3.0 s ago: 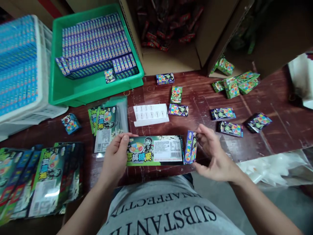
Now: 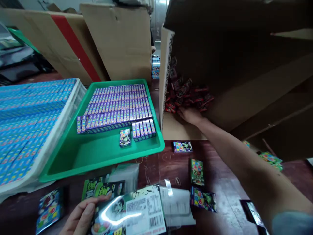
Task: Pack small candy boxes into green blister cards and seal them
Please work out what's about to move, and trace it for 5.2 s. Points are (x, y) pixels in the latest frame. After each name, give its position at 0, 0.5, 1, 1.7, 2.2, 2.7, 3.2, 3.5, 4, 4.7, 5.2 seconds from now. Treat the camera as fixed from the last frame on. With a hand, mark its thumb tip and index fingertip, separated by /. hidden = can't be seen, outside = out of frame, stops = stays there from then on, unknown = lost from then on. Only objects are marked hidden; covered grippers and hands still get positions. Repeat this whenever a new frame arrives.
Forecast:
green blister card: hidden (132, 233) (140, 229) outside outside outside outside outside outside outside outside
red candy box: hidden (187, 161) (187, 161) outside outside hidden hidden hidden hidden hidden hidden
green candy box: (197, 172) (197, 172) (211, 191) outside outside outside outside outside hidden hidden hidden
right hand: (178, 113)/(179, 110) (200, 175)/(193, 154) (205, 160)/(196, 152) outside/(210, 223) outside outside outside outside outside outside outside

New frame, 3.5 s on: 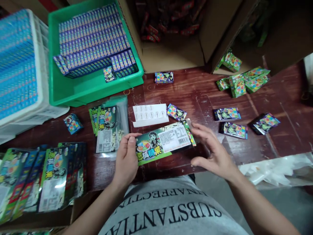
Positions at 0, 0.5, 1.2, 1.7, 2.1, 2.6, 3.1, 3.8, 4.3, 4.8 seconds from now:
green blister card: (162, 142) (165, 149) (146, 157) (140, 158) (140, 156) (146, 151) (147, 149) (143, 149) (141, 165) (128, 141)
left hand: (136, 137)/(139, 137) (152, 148)/(150, 146) (136, 134)/(136, 129) (136, 135)/(137, 136) (138, 137)/(138, 138) (144, 131)/(144, 132) (144, 130)/(144, 131) (140, 133)/(141, 131) (140, 146)/(144, 142) (103, 142)/(103, 123)
right hand: (188, 159)/(191, 129) (177, 134)/(175, 123) (161, 137)/(155, 131) (147, 134)/(151, 134) (146, 113)/(144, 108) (144, 108)/(146, 109) (149, 104)/(149, 106) (146, 125)/(138, 109) (152, 144)/(135, 127) (184, 139)/(185, 137)

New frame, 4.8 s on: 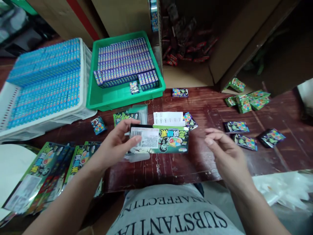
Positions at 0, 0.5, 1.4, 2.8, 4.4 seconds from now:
green blister card: (159, 140) (144, 158) (130, 199) (48, 181) (72, 165)
green blister card: (128, 119) (128, 119) (128, 119) (128, 119) (138, 140)
left hand: (141, 138)/(140, 123) (123, 170)/(116, 161) (128, 167)/(132, 163) (79, 197)/(66, 182) (128, 135)/(130, 134)
right hand: (208, 140)/(207, 140) (171, 142)/(177, 142) (141, 151)/(142, 152) (63, 146)/(70, 146) (135, 138)/(138, 128)

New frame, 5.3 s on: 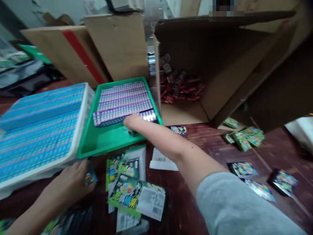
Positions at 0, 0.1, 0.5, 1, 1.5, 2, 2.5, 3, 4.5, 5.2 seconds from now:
green blister card: (137, 196) (137, 196) (137, 196) (137, 196) (137, 196) (137, 196) (137, 196) (137, 196) (174, 208) (180, 204)
blue candy box: (90, 178) (98, 170) (177, 209) (172, 194) (172, 194) (172, 194) (172, 194) hidden (197, 199) hidden
purple candy box: (131, 130) (130, 128) (202, 180) (201, 204) (201, 204) (201, 204) (201, 204) (204, 200) (208, 199) (203, 197)
green candy box: (231, 123) (231, 123) (231, 123) (232, 118) (239, 172) (248, 208) (254, 213) (252, 216) (271, 221) (271, 221)
red candy box: hidden hidden hidden hidden hidden (241, 158) (259, 216) (251, 220) (241, 230) (241, 230)
left hand: (97, 174)/(97, 161) (107, 174)/(108, 155) (185, 223)/(191, 189) (183, 96)/(181, 95) (182, 96)/(179, 94) (219, 151)/(221, 155) (248, 218)/(243, 188) outside/(227, 204) outside/(190, 196) (205, 233)/(198, 191)
right hand: (126, 129)/(127, 124) (126, 127)/(127, 124) (200, 165)/(189, 160) (232, 125)/(233, 114) (249, 169)/(242, 154) (252, 229)/(247, 189) (256, 230)/(245, 187) (246, 230)/(237, 193) outside/(208, 193) outside/(210, 192)

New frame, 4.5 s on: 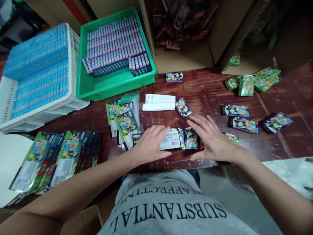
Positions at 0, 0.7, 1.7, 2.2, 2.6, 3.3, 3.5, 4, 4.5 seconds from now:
green blister card: (159, 140) (166, 136) (173, 137) (175, 134) (168, 137) (169, 135) (167, 134) (169, 140) (177, 132)
green candy box: (231, 138) (231, 138) (231, 138) (231, 138) (231, 138) (231, 138) (231, 138) (204, 140) (189, 106)
red candy box: (202, 145) (202, 145) (202, 145) (213, 123) (191, 139) hidden hidden hidden hidden
left hand: (170, 153)/(170, 129) (177, 150)/(178, 125) (186, 150)/(185, 126) (190, 143)/(184, 121) (181, 146)/(179, 125) (182, 148)/(182, 124) (180, 144)/(179, 120) (182, 156)/(185, 130) (178, 127)/(174, 108)
right hand: (190, 158)/(185, 124) (193, 153)/(188, 124) (195, 128)/(210, 113) (199, 130)/(214, 119) (194, 148)/(190, 133) (196, 132)/(193, 120) (217, 141)/(221, 118) (208, 156)/(201, 128) (191, 122)/(190, 100)

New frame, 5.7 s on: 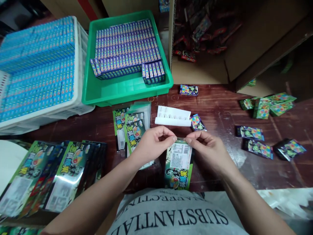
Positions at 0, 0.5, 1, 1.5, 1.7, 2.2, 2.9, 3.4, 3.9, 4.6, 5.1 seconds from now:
green blister card: (179, 164) (173, 157) (171, 150) (170, 150) (170, 149) (169, 147) (169, 143) (169, 143) (179, 161) (179, 176) (173, 147)
left hand: (177, 138)/(175, 140) (174, 139)/(172, 138) (173, 136)/(171, 134) (173, 136)/(171, 134) (172, 135)/(171, 134) (172, 134)/(170, 133) (159, 98)/(158, 109) (158, 99)/(156, 102) (176, 138)/(178, 138) (184, 151)/(180, 146) (149, 150)/(146, 133)
right hand: (187, 140)/(187, 140) (170, 111)/(167, 105) (162, 109)/(161, 104) (161, 108)/(160, 105) (161, 107)/(161, 105) (161, 109)/(161, 108) (169, 99)/(165, 98) (176, 102)/(175, 88) (193, 133)/(189, 112) (188, 147)/(186, 126) (238, 158)/(239, 148)

